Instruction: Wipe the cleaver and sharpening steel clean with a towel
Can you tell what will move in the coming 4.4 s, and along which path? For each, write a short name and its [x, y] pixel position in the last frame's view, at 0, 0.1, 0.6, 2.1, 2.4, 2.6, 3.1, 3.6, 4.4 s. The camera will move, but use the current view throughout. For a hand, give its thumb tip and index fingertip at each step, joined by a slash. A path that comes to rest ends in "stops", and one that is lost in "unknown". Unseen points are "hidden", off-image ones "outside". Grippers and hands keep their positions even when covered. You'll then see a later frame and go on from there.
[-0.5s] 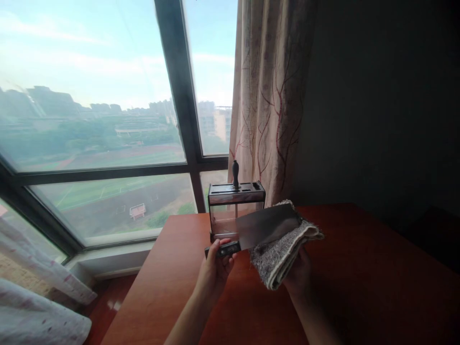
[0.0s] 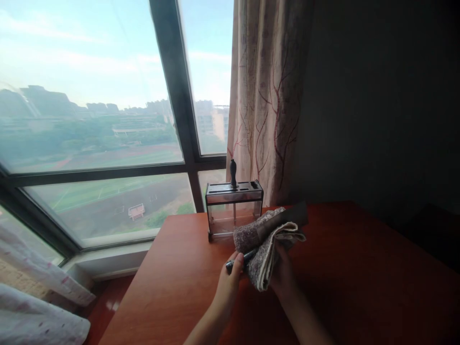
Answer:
steel cleaver with black handle: [267, 231] [268, 230] [255, 233] [259, 239] [245, 231] [240, 225] [244, 233] [229, 231] [240, 241]
folded gray-brown towel: [269, 249] [269, 247] [289, 241] [267, 260] [297, 242] [296, 239] [295, 237] [270, 232] [260, 239]
left hand: [245, 253]/[251, 249] [243, 251]/[249, 249] [224, 242]/[232, 244] [218, 242]/[221, 251] [208, 239]/[212, 245] [207, 239]/[212, 243] [213, 238]/[221, 238] [200, 234]/[208, 236] [220, 239]/[227, 239]
right hand: [274, 240]/[266, 238] [274, 239]/[269, 237] [297, 236]/[291, 230] [282, 238]/[275, 229] [313, 228]/[299, 216] [315, 229]/[298, 216] [306, 236]/[290, 226] [271, 249]/[275, 226] [260, 254]/[250, 230]

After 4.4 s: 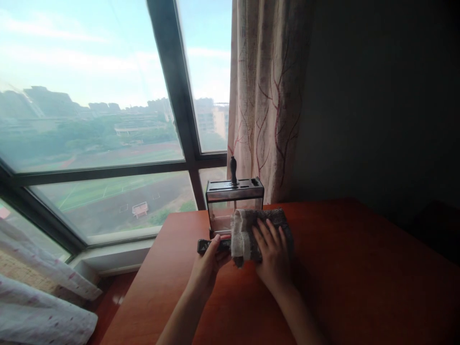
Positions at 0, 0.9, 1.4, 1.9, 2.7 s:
steel cleaver with black handle: [241, 238] [245, 231] [244, 227] [250, 223] [268, 234]
folded gray-brown towel: [260, 236] [278, 228] [296, 231] [291, 235] [281, 241]
left hand: [221, 237]/[227, 236] [218, 235]/[228, 235] [213, 234]/[222, 232] [219, 239]/[228, 234] [245, 254]/[242, 236]
right hand: [260, 251]/[251, 228] [277, 241]/[274, 221] [298, 237]/[297, 225] unknown

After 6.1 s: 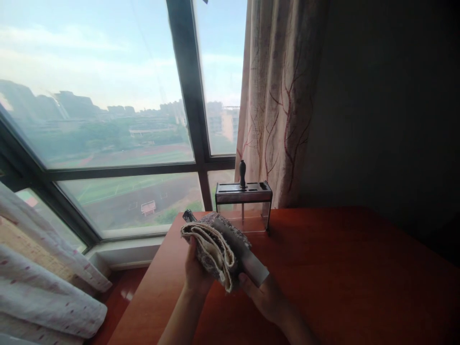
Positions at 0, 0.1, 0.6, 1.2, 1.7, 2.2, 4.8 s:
steel cleaver with black handle: [234, 244] [232, 248] [228, 259] [227, 268] [226, 253] [228, 248] [225, 270]
folded gray-brown towel: [214, 249] [211, 248] [195, 247] [209, 254] [193, 247] hidden [203, 249]
left hand: [198, 238]/[208, 231] [192, 236]/[202, 228] [176, 239]/[190, 228] [201, 236]/[207, 232] [188, 234]/[191, 231] unknown
right hand: [241, 276]/[232, 273] [241, 278]/[235, 279] [241, 279]/[237, 273] [234, 291]/[226, 287] [251, 270]/[251, 274] [257, 252]/[256, 256] [235, 287]/[237, 293]

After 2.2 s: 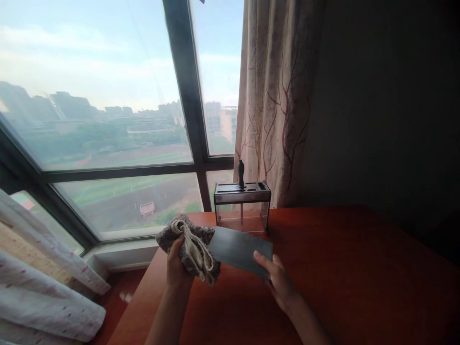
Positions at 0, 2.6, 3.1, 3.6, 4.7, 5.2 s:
steel cleaver with black handle: [227, 248] [224, 271] [225, 252] [217, 261] [234, 240] [225, 245]
folded gray-brown towel: hidden [201, 250] [191, 248] [181, 247] [209, 247] [179, 242]
right hand: [256, 252]/[255, 256] [235, 288]/[236, 294] [242, 266]/[239, 282] [238, 289]/[243, 298] [254, 258]/[250, 273] [258, 253]/[256, 276]

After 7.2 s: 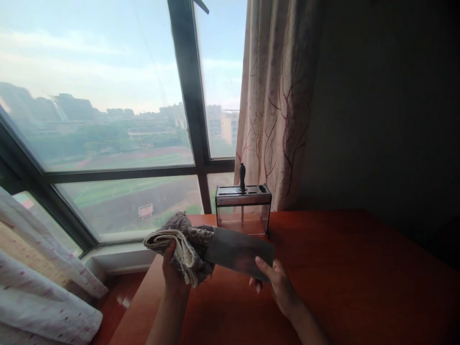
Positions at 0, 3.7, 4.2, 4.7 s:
folded gray-brown towel: [181, 247] [207, 261] [222, 268] [213, 260]
left hand: [177, 242]/[182, 234] [190, 246]/[208, 240] [214, 246]/[222, 245] [199, 241]/[209, 235]
right hand: [257, 256]/[253, 280] [242, 280]/[244, 288] unknown

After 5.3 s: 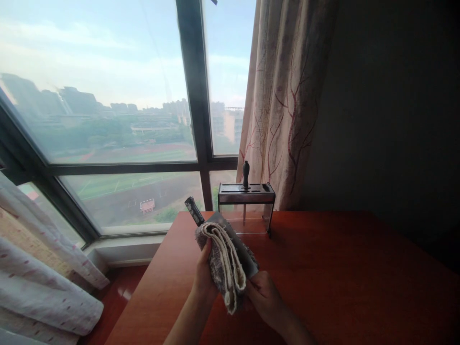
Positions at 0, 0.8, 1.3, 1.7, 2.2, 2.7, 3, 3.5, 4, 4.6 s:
steel cleaver with black handle: [222, 234] [224, 224] [219, 221] [242, 230] [239, 243] [243, 223] [245, 183] [235, 157] [229, 161] [231, 184]
folded gray-brown towel: [223, 264] [234, 269] [226, 261] [240, 276] [239, 279] [238, 271] [237, 271] stops
left hand: [214, 241]/[223, 240] [226, 244]/[232, 241] [220, 240]/[222, 239] [244, 259]/[241, 249] [242, 258]/[240, 250] [244, 258]/[240, 246] [241, 252]/[238, 244] [233, 246]/[232, 243] [229, 243]/[230, 241] [230, 243]/[231, 242]

